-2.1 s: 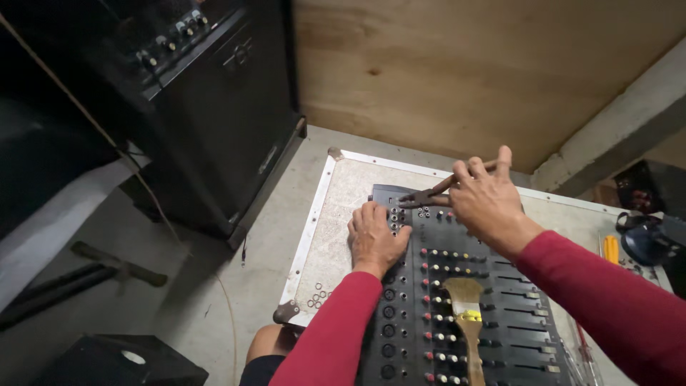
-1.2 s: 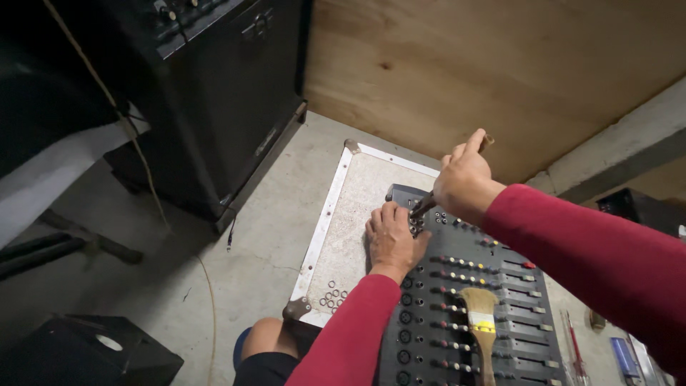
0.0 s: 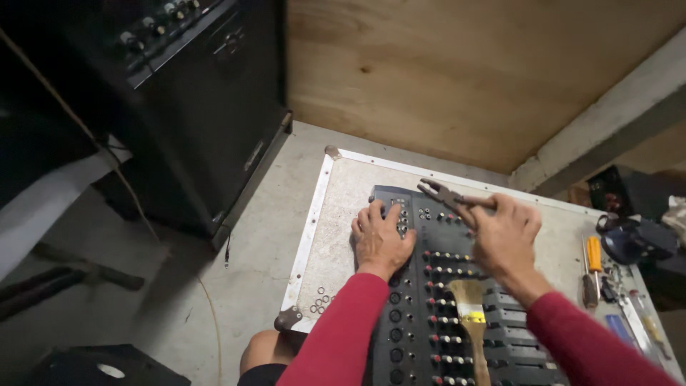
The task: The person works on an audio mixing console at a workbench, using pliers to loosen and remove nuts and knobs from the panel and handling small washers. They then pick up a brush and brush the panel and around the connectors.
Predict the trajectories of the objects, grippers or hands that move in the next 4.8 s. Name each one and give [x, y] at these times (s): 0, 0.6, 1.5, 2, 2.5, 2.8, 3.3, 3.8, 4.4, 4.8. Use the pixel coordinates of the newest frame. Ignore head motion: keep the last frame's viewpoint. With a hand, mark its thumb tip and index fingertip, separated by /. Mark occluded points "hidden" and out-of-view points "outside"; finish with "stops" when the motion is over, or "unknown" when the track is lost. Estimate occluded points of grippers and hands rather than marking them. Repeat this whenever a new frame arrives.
rusty pliers: [459, 203] [510, 272] [535, 246] [514, 247] [540, 240] [591, 256] [580, 295] [581, 262] [567, 255] [545, 249]
left hand: [415, 233]/[399, 205] [469, 272]/[444, 245] [515, 282]/[482, 253] [522, 286]/[490, 256] [526, 286]/[493, 256] [529, 291]/[507, 259] [531, 292]/[500, 267] [541, 287]/[513, 267] [548, 286]/[514, 265] [549, 286]/[513, 262]
right hand: [471, 222]/[465, 208] [525, 310]/[519, 287] [552, 256]/[548, 245] [530, 248]/[536, 228] [564, 231]/[561, 214] [623, 283]/[605, 265] [609, 326]/[592, 303] [612, 275]/[605, 272] [602, 272]/[595, 262] [568, 246]/[567, 233]

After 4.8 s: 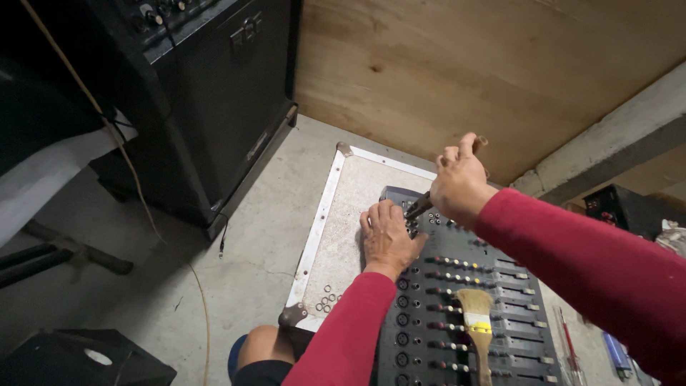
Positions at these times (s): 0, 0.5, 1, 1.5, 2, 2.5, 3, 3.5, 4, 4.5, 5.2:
rusty pliers: [430, 198] [432, 202] [430, 206] [438, 199] [427, 208] [475, 211] [481, 260] [483, 255] [465, 222] [449, 215] [430, 217]
left hand: [429, 234]/[400, 210] [432, 241]/[406, 216] [433, 244]/[413, 217] [436, 242]/[411, 215] [434, 244]/[410, 218] [431, 241]/[409, 214] [428, 247]/[408, 226] [433, 253]/[413, 228] stops
right hand: [448, 195]/[453, 185] [450, 197]/[453, 187] [450, 202]/[450, 189] [457, 207]/[459, 191] [455, 206]/[452, 188] [507, 224]/[497, 206] [493, 292]/[490, 271] [503, 284]/[499, 268] [492, 237]/[492, 222] [471, 222]/[474, 209] [458, 220]/[460, 199]

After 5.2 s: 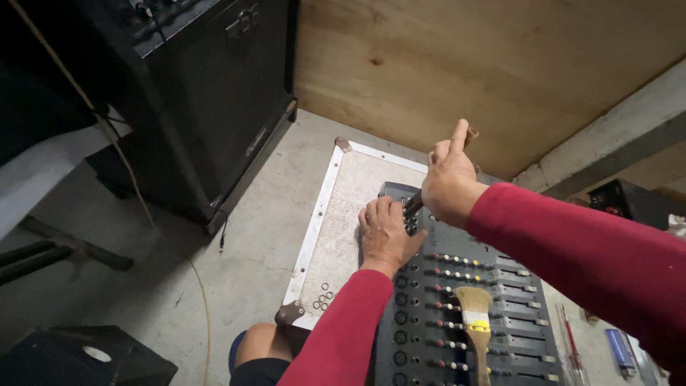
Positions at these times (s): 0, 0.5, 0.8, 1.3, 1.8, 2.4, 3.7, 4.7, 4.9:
rusty pliers: [419, 198] [425, 190] [442, 192] [475, 244] [457, 205] [438, 193] [451, 189] [453, 213] [448, 209]
right hand: [447, 200]/[449, 180] [446, 185]/[444, 161] [464, 188]/[458, 172] [494, 262]/[483, 247] [487, 217]/[486, 204] [463, 198]/[467, 180] [483, 190]/[480, 178] [482, 227]/[479, 222] [474, 221]/[475, 218]

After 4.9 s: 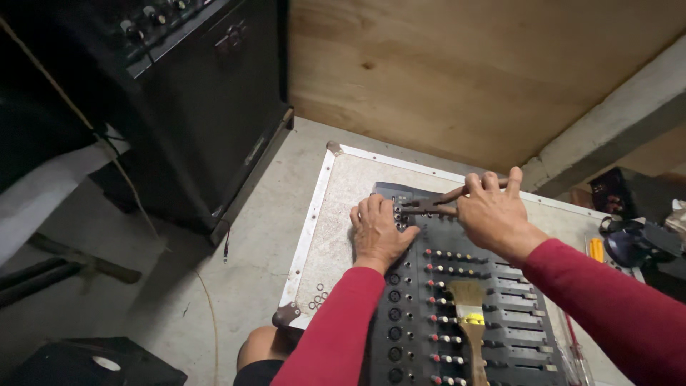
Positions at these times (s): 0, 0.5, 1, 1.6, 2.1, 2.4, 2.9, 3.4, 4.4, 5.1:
rusty pliers: [442, 204] [434, 200] [412, 195] [410, 183] [463, 218] [463, 231] [469, 238] [465, 241] [422, 200] [380, 209]
left hand: [421, 228]/[393, 201] [420, 226]/[392, 202] [421, 225]/[394, 199] [420, 224]/[391, 199] [412, 225]/[396, 201] [410, 228]/[390, 210] [407, 233]/[390, 213] [404, 236]/[388, 217] [402, 230]/[378, 207] [398, 232]/[375, 209]
right hand: [467, 214]/[469, 211] [440, 206]/[437, 196] [431, 191]/[437, 183] [427, 174]/[420, 151] [488, 251]/[478, 227] [478, 262]/[475, 243] [476, 271]/[478, 252] [471, 273]/[472, 257] [439, 209]/[426, 198] [410, 209]/[434, 184]

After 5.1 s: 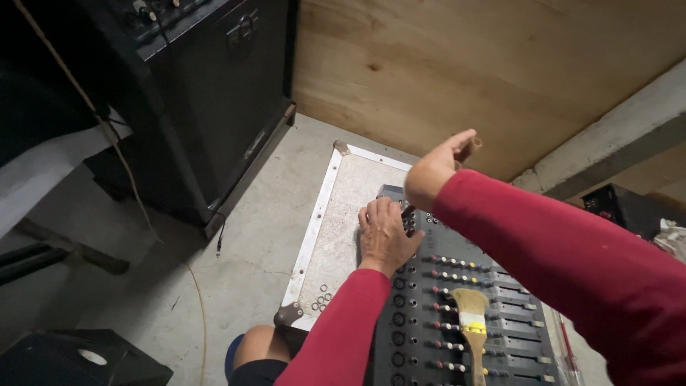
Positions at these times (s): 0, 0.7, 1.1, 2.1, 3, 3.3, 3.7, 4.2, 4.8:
rusty pliers: [412, 208] [418, 197] [428, 196] [456, 210] [460, 239] [461, 248] [460, 248] [453, 238] [436, 213]
left hand: [423, 233]/[401, 208] [420, 237]/[395, 210] [419, 236]/[395, 211] [418, 239]/[403, 214] [413, 242]/[402, 222] [414, 243]/[406, 229] [413, 244]/[405, 226] [416, 247]/[401, 217] [413, 243]/[397, 214]
right hand: [446, 209]/[471, 186] [440, 194]/[440, 170] [448, 198]/[450, 177] [480, 220]/[474, 209] [485, 263]/[473, 242] [483, 273]/[470, 258] [480, 273]/[467, 257] [482, 255]/[477, 244] [457, 224]/[459, 215]

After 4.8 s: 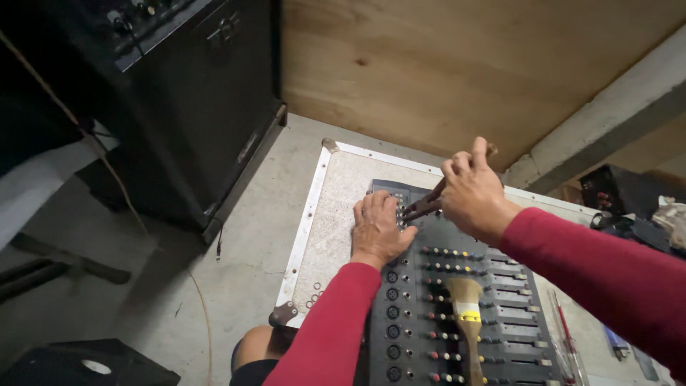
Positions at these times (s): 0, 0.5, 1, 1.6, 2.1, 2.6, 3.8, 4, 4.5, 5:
rusty pliers: [434, 197] [427, 193] [423, 196] [426, 199] [459, 236] [457, 242] stops
left hand: [414, 228]/[396, 201] [413, 227]/[397, 201] [414, 226]/[395, 200] [413, 226]/[396, 202] [411, 231]/[402, 216] [411, 233]/[401, 217] [403, 223]/[386, 205] [404, 216]/[387, 202] [408, 219]/[394, 206] [411, 220]/[397, 206]
right hand: [456, 206]/[457, 197] [447, 198]/[448, 184] [439, 199]/[444, 186] [446, 188]/[434, 173] [473, 261]/[469, 247] [466, 258]/[464, 249] stops

